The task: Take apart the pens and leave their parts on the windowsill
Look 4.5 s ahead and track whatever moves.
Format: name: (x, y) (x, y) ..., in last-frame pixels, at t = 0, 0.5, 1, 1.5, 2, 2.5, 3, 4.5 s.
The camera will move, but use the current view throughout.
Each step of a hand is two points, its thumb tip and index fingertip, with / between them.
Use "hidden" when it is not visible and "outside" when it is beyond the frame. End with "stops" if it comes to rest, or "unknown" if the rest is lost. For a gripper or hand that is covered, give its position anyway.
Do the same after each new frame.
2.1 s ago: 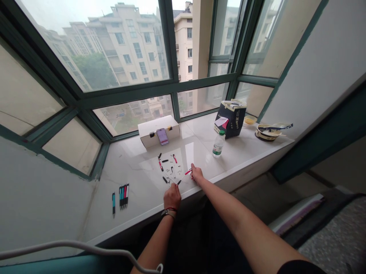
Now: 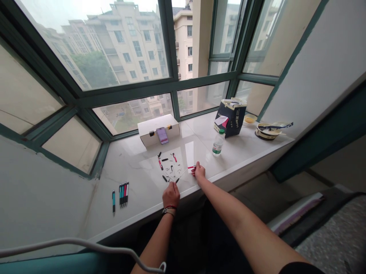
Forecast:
red pen barrel: (192, 167) (193, 166) (190, 166) (189, 165) (184, 168) stops
thin pen ink refill: (181, 174) (180, 175) (183, 175) (183, 175) (183, 175) (183, 175) (185, 178) (188, 173)
left hand: (175, 184)/(175, 186) (173, 184)/(174, 185) (176, 184)/(176, 188) (176, 184)/(176, 189) (176, 184)/(176, 189) (175, 183)/(174, 181) (174, 184)/(172, 180) (177, 184)/(176, 179)
right hand: (198, 161)/(195, 167) (200, 162)/(196, 167) (193, 163)/(192, 167) (193, 164)/(190, 167) (188, 167)/(188, 168) (186, 171)/(188, 173) (184, 181)/(184, 180) (190, 176)/(191, 177)

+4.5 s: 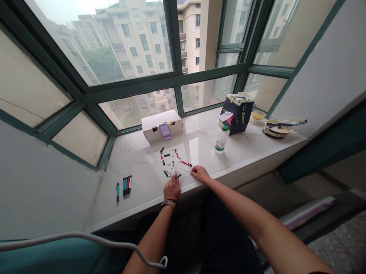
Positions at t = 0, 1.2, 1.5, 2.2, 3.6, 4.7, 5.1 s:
left hand: (177, 180)/(177, 175) (180, 181)/(181, 181) stops
right hand: (192, 174)/(192, 174) (181, 173)/(184, 182) (181, 172)/(186, 181) (181, 173)/(186, 180) unknown

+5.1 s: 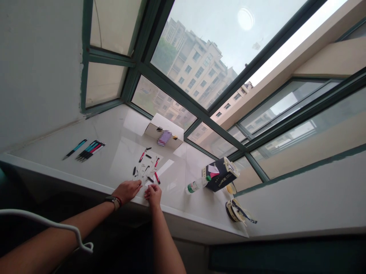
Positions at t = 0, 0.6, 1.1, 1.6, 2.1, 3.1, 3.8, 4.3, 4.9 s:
white pen with black grip: (94, 153) (94, 153) (94, 153) (94, 153) (94, 153) (98, 151) (138, 172) (137, 176) (138, 179)
left hand: (141, 186)/(140, 186) (140, 187)/(139, 190) (141, 187)/(139, 189) (141, 186)/(138, 190) (103, 155)/(101, 155) (96, 157)/(89, 157) (131, 176)/(130, 174) (128, 180)/(134, 174) (125, 179)/(131, 176)
right hand: (150, 185)/(150, 186) (148, 186)/(149, 183) (160, 185)/(156, 188) (167, 190)/(165, 193) stops

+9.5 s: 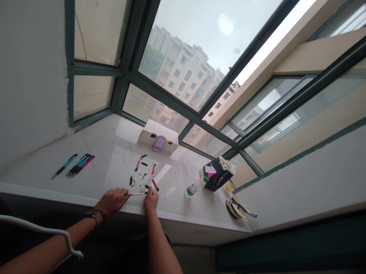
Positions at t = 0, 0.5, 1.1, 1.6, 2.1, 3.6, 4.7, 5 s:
white pen with black grip: (138, 193) (139, 192) (137, 188) (138, 185) (138, 190) (141, 190) stops
left hand: (130, 195)/(127, 196) (130, 194)/(129, 194) (128, 192)/(126, 192) (128, 192)/(126, 193) (129, 192)/(130, 189) (130, 195)/(129, 194) (127, 195)/(125, 199) (128, 196)/(127, 198)

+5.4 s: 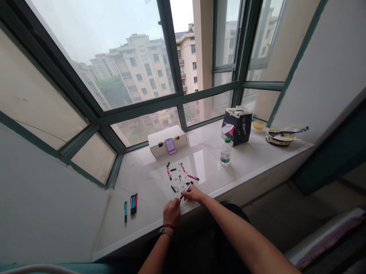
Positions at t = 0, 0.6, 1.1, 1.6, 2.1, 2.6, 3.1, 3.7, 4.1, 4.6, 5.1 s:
white pen with black grip: (185, 193) (184, 193) (185, 193) (184, 191) (185, 191) (187, 188) (189, 186) (185, 192) stops
right hand: (180, 193)/(184, 198) (181, 193)/(183, 197) (181, 193)/(183, 197) (181, 192)/(184, 196) (181, 191)/(184, 196) (184, 186)/(186, 191) (185, 185)/(186, 189) (180, 192)/(183, 197) (180, 192)/(183, 197) (181, 190)/(184, 195) (180, 190)/(184, 194)

